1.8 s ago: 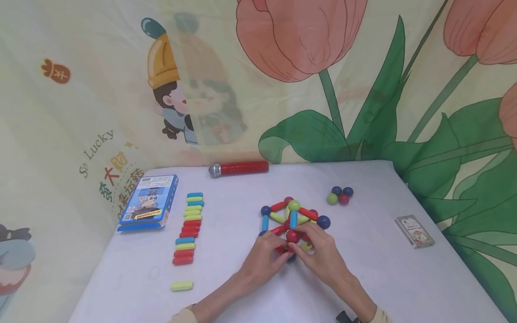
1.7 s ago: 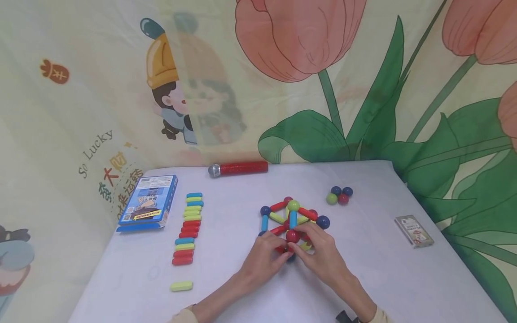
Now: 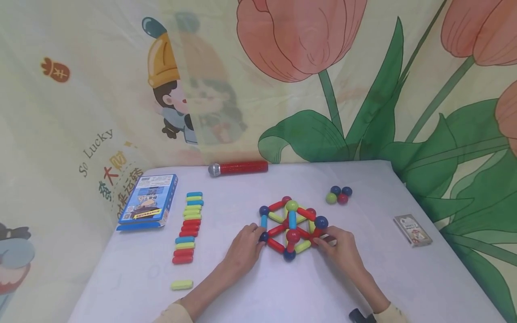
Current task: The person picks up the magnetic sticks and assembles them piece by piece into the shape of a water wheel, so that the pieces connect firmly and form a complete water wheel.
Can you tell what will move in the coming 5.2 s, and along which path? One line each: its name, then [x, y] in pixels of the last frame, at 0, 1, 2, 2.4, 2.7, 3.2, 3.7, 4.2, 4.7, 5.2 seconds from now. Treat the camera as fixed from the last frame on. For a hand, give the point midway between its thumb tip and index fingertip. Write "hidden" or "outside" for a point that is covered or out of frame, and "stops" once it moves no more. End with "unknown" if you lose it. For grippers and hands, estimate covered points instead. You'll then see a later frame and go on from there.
red magnetic ball: [292, 236] [307, 224] [310, 221] stops
lime green magnetic stick: [182, 284] [182, 284] [182, 284] [182, 284] [182, 284] [184, 285] [228, 252] [269, 222] [279, 216] [279, 216]
left hand: [265, 239] [276, 251] [190, 271] [189, 274] [190, 276] [191, 290] unknown
right hand: [314, 240] [310, 215] [307, 234] stops

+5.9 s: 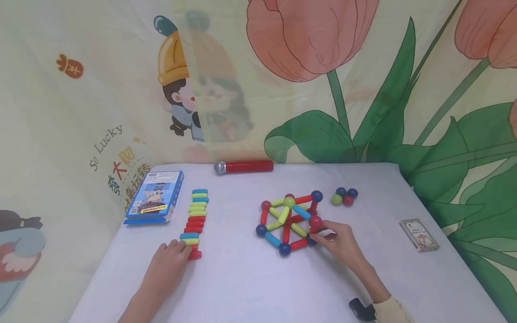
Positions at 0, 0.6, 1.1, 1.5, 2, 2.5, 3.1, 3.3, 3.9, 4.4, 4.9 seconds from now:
lime green magnetic stick: [284, 214] [284, 214] [283, 215] [284, 215] [287, 215] [287, 215] [287, 217] [289, 219] [293, 222] stops
red magnetic stick: [195, 255] [275, 238] [286, 240] [286, 243] [287, 242] [286, 243] [286, 244] [291, 247] [297, 250] stops
red magnetic ball: [348, 201] [348, 201] [348, 201] [348, 201] [348, 201] [348, 201] [349, 205] [351, 209] [297, 238] stops
left hand: [188, 262] [275, 241] [285, 241] [284, 225] [288, 226] [277, 227] [260, 235] [262, 239] [267, 245] stops
right hand: [311, 235] [311, 234] [311, 233] [311, 233] [311, 233] [334, 212] [346, 205] [344, 211] [295, 242] stops

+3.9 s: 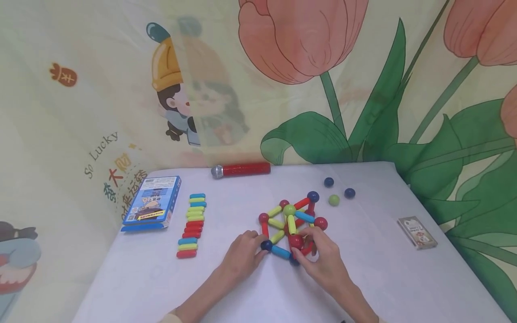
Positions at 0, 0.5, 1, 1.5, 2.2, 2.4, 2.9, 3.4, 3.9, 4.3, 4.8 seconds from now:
red magnetic ball: [321, 223] [321, 224] [321, 223] [321, 224] [321, 221] [319, 213] [315, 201] stops
lime green magnetic stick: [292, 224] [293, 224] [294, 225] [293, 225] [295, 225] [298, 223] [303, 219] stops
red magnetic stick: [296, 252] [296, 251] [296, 251] [297, 252] [301, 252] [307, 248] [317, 237] stops
red magnetic ball: [296, 240] [297, 240] [299, 241] [299, 242] [303, 241] [309, 237] [318, 227] stops
red magnetic stick: [187, 254] [187, 254] [187, 254] [187, 254] [187, 254] [187, 254] [187, 254] [187, 254] [190, 254] [195, 254] [285, 236]
left hand: [266, 248] [266, 248] [266, 248] [266, 248] [268, 252] [274, 257] [233, 245] [187, 248] [190, 257] [193, 259] [283, 230]
right hand: [294, 244] [293, 244] [294, 245] [295, 245] [302, 260] [307, 253] [316, 242] stops

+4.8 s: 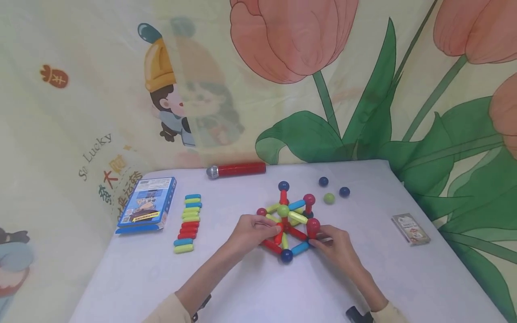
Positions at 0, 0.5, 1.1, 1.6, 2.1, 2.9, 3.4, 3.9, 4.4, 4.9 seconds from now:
red magnetic stick: [279, 234] [284, 225] stops
lime green magnetic stick: [183, 249] [183, 249] [183, 249] [183, 249] [194, 249] [209, 250] [286, 244] stops
lime green magnetic ball: [329, 198] [329, 198] [329, 198] [329, 198] [329, 198] [329, 198] [329, 198] [329, 198] [328, 199] [309, 217]
left hand: [277, 229] [280, 219] [280, 211] [274, 212] [194, 243] [213, 253] [287, 243] [285, 245] [267, 241] [264, 245]
right hand: [310, 238] [310, 238] [309, 238] [310, 238] [310, 239] [311, 239] [311, 239] [314, 236] [326, 202] unknown

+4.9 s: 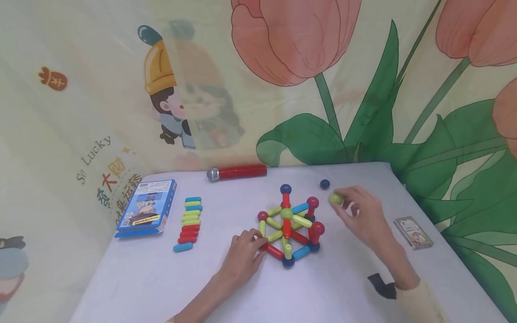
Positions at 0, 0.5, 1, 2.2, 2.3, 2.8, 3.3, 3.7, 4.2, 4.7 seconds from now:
lime green magnetic ball: [311, 221] [288, 244] [288, 244] [288, 244] [288, 244] [289, 245] hidden hidden hidden hidden
blue magnetic stick: [183, 247] [183, 247] [183, 247] [186, 246] [188, 247] [296, 238] [315, 234] [314, 234] [310, 235] [308, 235]
left hand: [266, 249] [266, 249] [282, 254] [183, 249] [183, 252] [288, 241] [310, 237] [311, 237] [308, 238] [304, 237]

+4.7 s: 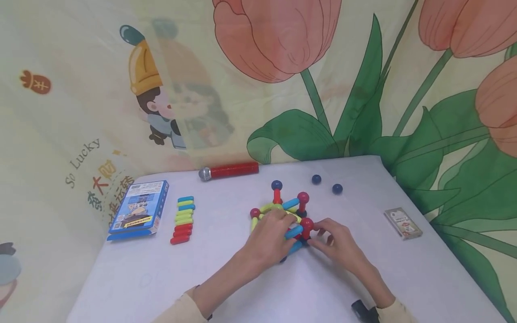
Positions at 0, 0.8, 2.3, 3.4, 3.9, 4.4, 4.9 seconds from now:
red magnetic ball: [303, 197] [310, 209] [285, 235] stops
lime green magnetic stick: [296, 217] [288, 221] [265, 216] stops
red magnetic stick: [305, 234] [297, 245] [254, 237] [255, 237] hidden hidden hidden
red magnetic ball: [307, 224] [298, 235] [254, 227] [255, 227] [254, 227] hidden hidden
red magnetic stick: hidden [272, 222] [261, 203] stops
lime green magnetic stick: hidden [264, 246] [246, 210] [246, 209] [246, 209] hidden hidden
lime green magnetic ball: hidden [264, 235] [246, 200] stops
blue magnetic stick: [294, 231] [279, 234] [248, 212] [248, 212] [249, 211] [247, 210] [246, 208]
red magnetic stick: [180, 240] [180, 240] [179, 240] [189, 238] [248, 239] [271, 233] [271, 230]
left hand: [295, 233] [249, 229] [171, 251] [185, 250] [246, 244] [268, 238] [264, 234]
right hand: [308, 237] [298, 253] [290, 252] [280, 252] stops

